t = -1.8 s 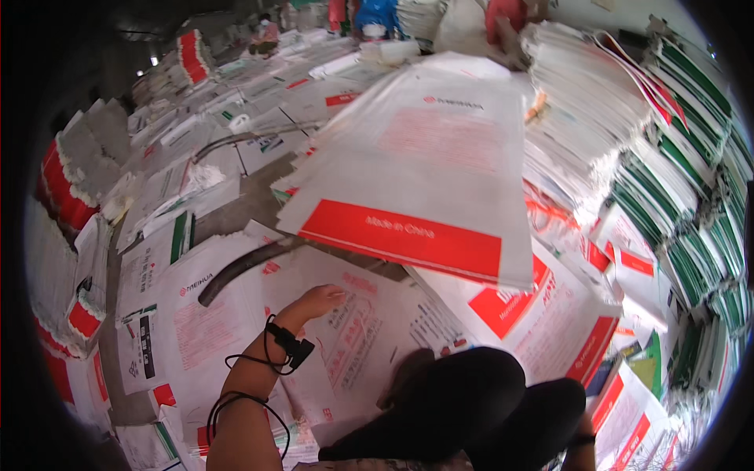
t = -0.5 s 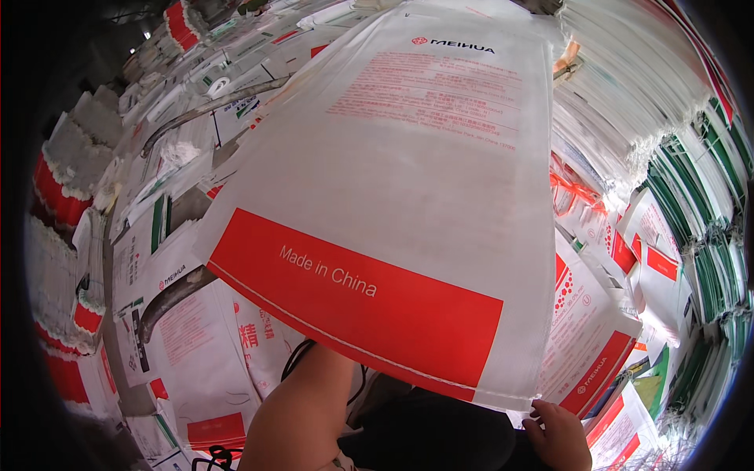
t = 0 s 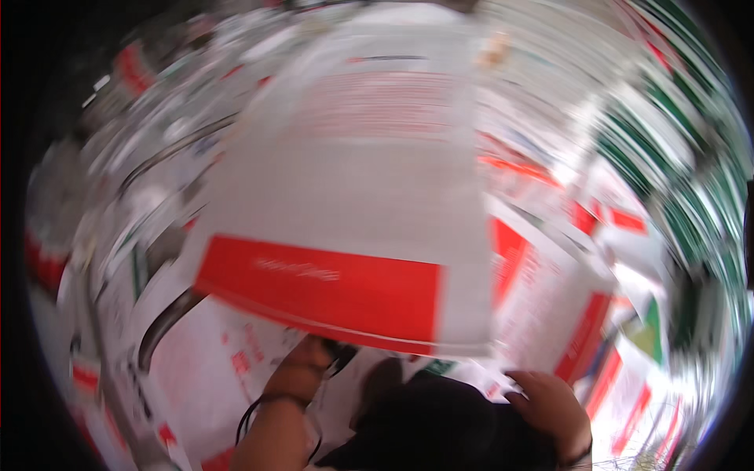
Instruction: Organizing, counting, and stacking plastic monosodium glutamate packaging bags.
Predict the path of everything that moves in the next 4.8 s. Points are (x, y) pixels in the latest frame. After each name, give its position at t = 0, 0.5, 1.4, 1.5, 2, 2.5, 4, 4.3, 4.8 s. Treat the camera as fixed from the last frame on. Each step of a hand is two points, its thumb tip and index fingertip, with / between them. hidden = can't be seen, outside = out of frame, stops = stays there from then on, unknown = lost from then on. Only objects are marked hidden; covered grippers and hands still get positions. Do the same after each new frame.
left hand: (299, 334)/(289, 321) (352, 328)/(359, 317) unknown
right hand: (504, 393)/(505, 373) (476, 379)/(479, 361) (475, 313)/(479, 307) (485, 308)/(488, 301) (463, 310)/(463, 297) (466, 318)/(468, 304) unknown

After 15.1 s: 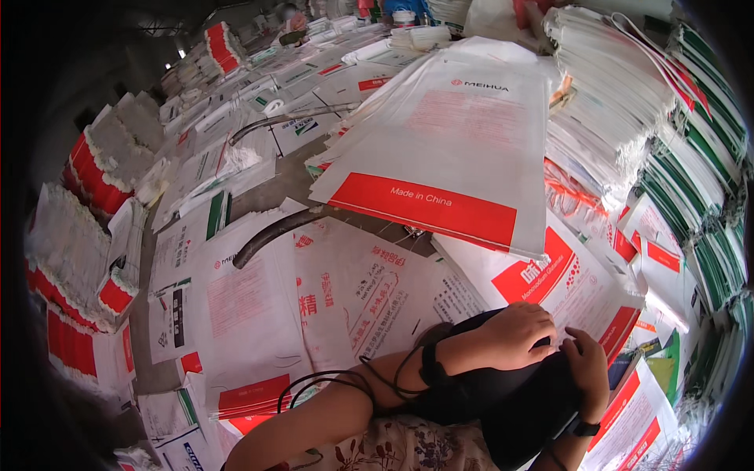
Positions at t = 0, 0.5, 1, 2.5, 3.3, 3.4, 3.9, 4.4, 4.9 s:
right hand: (567, 343)/(571, 329) (569, 344)/(572, 332) (567, 345)/(571, 332) (527, 318)/(513, 278) (459, 342)/(440, 307) (475, 330)/(464, 314) (680, 366)/(619, 407) (627, 379)/(565, 421) (523, 390)/(507, 400)

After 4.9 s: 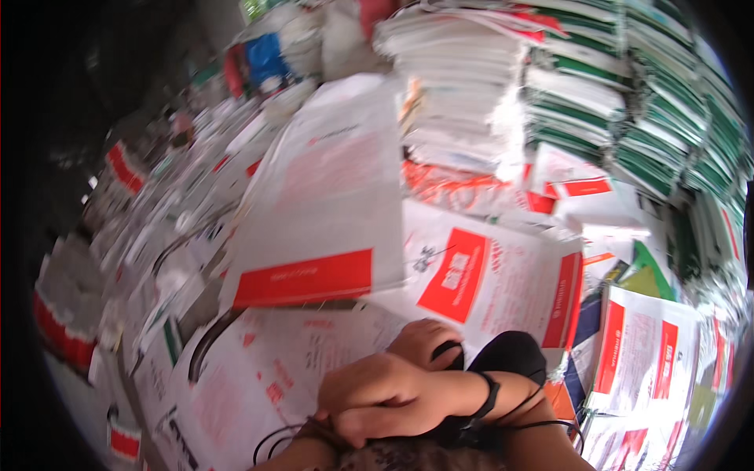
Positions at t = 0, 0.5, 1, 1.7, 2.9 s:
right hand: (351, 428)/(367, 434) (464, 447)/(420, 310) (399, 419)/(381, 203) (353, 378)/(355, 215) (589, 250)/(587, 135)

